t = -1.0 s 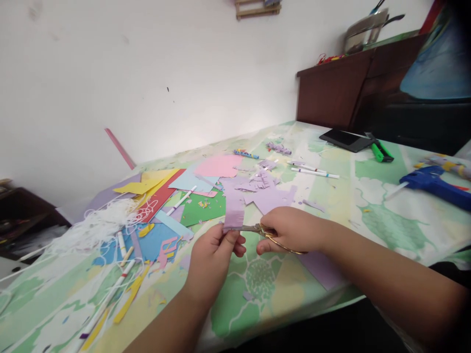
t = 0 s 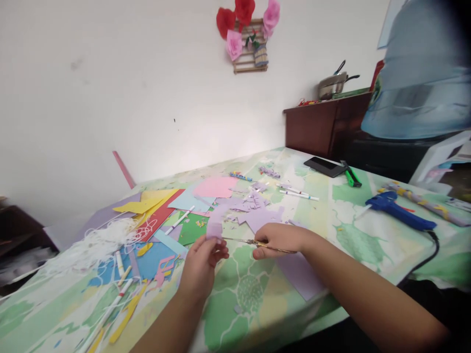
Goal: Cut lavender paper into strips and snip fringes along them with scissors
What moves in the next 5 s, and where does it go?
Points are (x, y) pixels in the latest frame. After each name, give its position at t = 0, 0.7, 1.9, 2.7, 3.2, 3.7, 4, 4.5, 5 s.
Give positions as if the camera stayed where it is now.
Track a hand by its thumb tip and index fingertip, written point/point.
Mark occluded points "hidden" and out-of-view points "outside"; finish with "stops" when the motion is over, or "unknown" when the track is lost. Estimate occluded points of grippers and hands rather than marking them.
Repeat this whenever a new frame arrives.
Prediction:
gold-handled scissors: (255, 242) (245, 230) (270, 231) (258, 235) (260, 213) (276, 209) (276, 218) (299, 181) (362, 174)
long lavender paper sheet: (291, 261) (291, 261) (291, 261) (283, 266) (265, 258) (258, 258) (269, 282) hidden hidden
small lavender paper strip: (215, 227) (227, 250) hidden hidden hidden hidden hidden hidden hidden
left hand: (218, 237)/(221, 241) (225, 254)/(232, 256) (244, 257)/(246, 250) (245, 235)/(244, 231) (241, 218)/(244, 217) (250, 201)/(262, 199) (258, 212)/(255, 203) (246, 199)/(246, 199) (288, 213)/(285, 210)
right hand: (255, 256)/(270, 253) (236, 252)/(232, 239) (271, 251)/(281, 237) (260, 231)/(262, 225) (256, 220)/(257, 217) (266, 224)/(261, 221) (266, 235)/(264, 234) (276, 198)/(289, 195) (321, 205)/(323, 198)

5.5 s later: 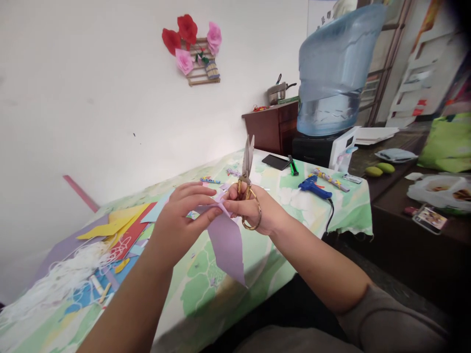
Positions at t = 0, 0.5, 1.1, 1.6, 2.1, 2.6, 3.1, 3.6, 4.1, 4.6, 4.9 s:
gold-handled scissors: (245, 181) (247, 177) (236, 186) (248, 194) (256, 199) (230, 205) (233, 208) (217, 208) (215, 224) stops
long lavender paper sheet: (226, 243) (234, 233) (239, 233) (246, 241) (253, 253) (225, 273) (253, 285) (200, 251) (206, 257) (201, 259) (194, 264)
left hand: (218, 210)/(220, 206) (220, 200)/(223, 200) (217, 206)/(219, 208) (227, 211)/(229, 205) (240, 215)/(242, 217) (207, 219)/(207, 214) (224, 221)/(226, 214) (212, 227)/(214, 232) (208, 245)/(213, 243) (192, 268)/(200, 246) (184, 269)/(189, 252)
right hand: (226, 205)/(235, 199) (231, 195)/(242, 194) (222, 209)/(234, 200) (232, 218)/(242, 207) (242, 213)/(250, 207) (218, 224)/(223, 211) (224, 224)/(229, 216) (218, 223)/(219, 217) (226, 238)/(224, 232) stops

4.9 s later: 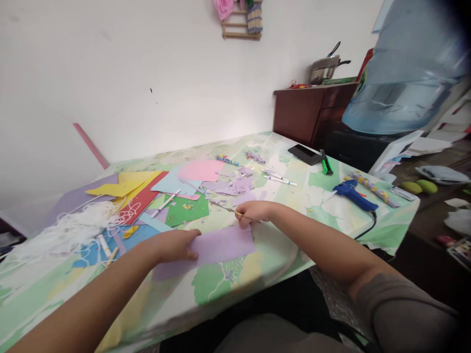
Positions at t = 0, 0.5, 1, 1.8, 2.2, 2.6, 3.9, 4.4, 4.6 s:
gold-handled scissors: (234, 211) (258, 208) (267, 232) (258, 223) (257, 219) (265, 223) (266, 228) (265, 232) (264, 234)
long lavender paper sheet: (208, 249) (197, 252) (196, 253) (198, 253) (212, 255) (215, 262) (214, 270) (213, 272) (213, 274)
left hand: (199, 254)/(203, 235) (242, 235)/(237, 234) (243, 228)/(244, 234) (238, 227)/(240, 226) (237, 226)/(229, 218) (244, 234)/(235, 221) (247, 244)/(243, 228) stops
right hand: (243, 228)/(243, 222) (256, 226)/(264, 213) (268, 246)/(280, 234) (261, 238)/(269, 224) (261, 231)/(266, 214) (270, 232)/(274, 220) (275, 243)/(279, 223) (271, 248)/(277, 228) (272, 248)/(281, 232)

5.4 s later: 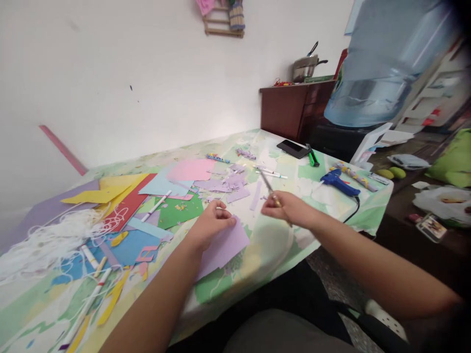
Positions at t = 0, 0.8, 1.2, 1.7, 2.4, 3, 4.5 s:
gold-handled scissors: (273, 195) (251, 169) (248, 172) (238, 188) (249, 214) (255, 233) (304, 301)
long lavender paper sheet: (210, 253) (208, 250) (203, 239) (198, 232) (216, 219) (209, 218) (225, 269)
left hand: (236, 220)/(227, 209) (222, 221)/(226, 213) (213, 208)/(213, 203) (208, 214)/(205, 203) (212, 222)/(210, 222) (211, 227)/(207, 224) (212, 256)/(215, 259)
right hand: (261, 210)/(265, 210) (242, 177)/(242, 176) (242, 177)/(245, 182) (231, 203)/(233, 198) (241, 215)/(248, 223) (241, 251)/(244, 243) (304, 312)/(304, 326)

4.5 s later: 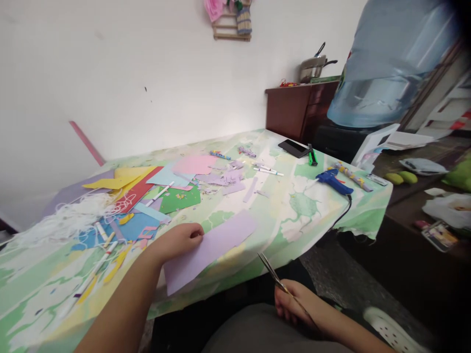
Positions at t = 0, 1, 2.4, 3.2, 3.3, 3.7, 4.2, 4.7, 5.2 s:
gold-handled scissors: (280, 283) (258, 282) (250, 288) (249, 288) (249, 289) (252, 293) (263, 296) (287, 238) (240, 244)
long lavender paper sheet: (211, 249) (213, 256) (213, 264) (213, 262) (213, 263) (213, 263) (210, 261) (200, 244) (203, 242)
left hand: (201, 237)/(204, 240) (226, 267)/(233, 242) (226, 270)/(235, 255) (227, 269)/(234, 255) (227, 269)/(233, 255) (227, 270)/(233, 255) (219, 266)/(230, 259) (235, 280)/(240, 279) (223, 254)/(236, 263)
right hand: (277, 291)/(278, 306) (248, 285)/(256, 310) (241, 288)/(246, 313) (241, 291)/(250, 317) (242, 292)/(251, 318) (244, 296)/(254, 324) (261, 296)/(269, 324) (281, 256)/(287, 246) (242, 259)/(239, 243)

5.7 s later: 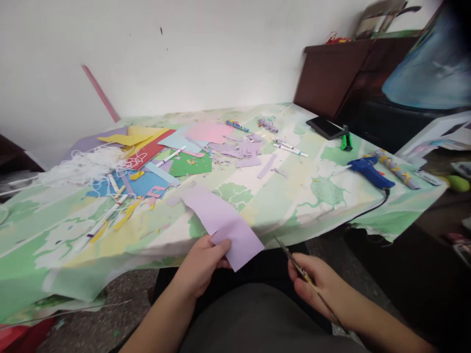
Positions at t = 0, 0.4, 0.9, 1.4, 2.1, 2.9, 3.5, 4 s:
gold-handled scissors: (300, 270) (293, 283) (278, 280) (274, 282) (273, 283) (268, 282) stops
long lavender paper sheet: (222, 225) (270, 217) (260, 220) (255, 217) stops
left hand: (234, 240)/(237, 238) (273, 231)/(271, 232) (262, 243)/(263, 243) (257, 241)/(256, 246) (257, 243)/(256, 247) (256, 245)/(253, 253) stops
right hand: (288, 288)/(297, 287) (286, 289)/(289, 304) (275, 285)/(278, 303) (266, 284)/(272, 304) (264, 283)/(267, 303) (260, 282)/(260, 301) (261, 280)/(262, 302) (261, 279)/(263, 304)

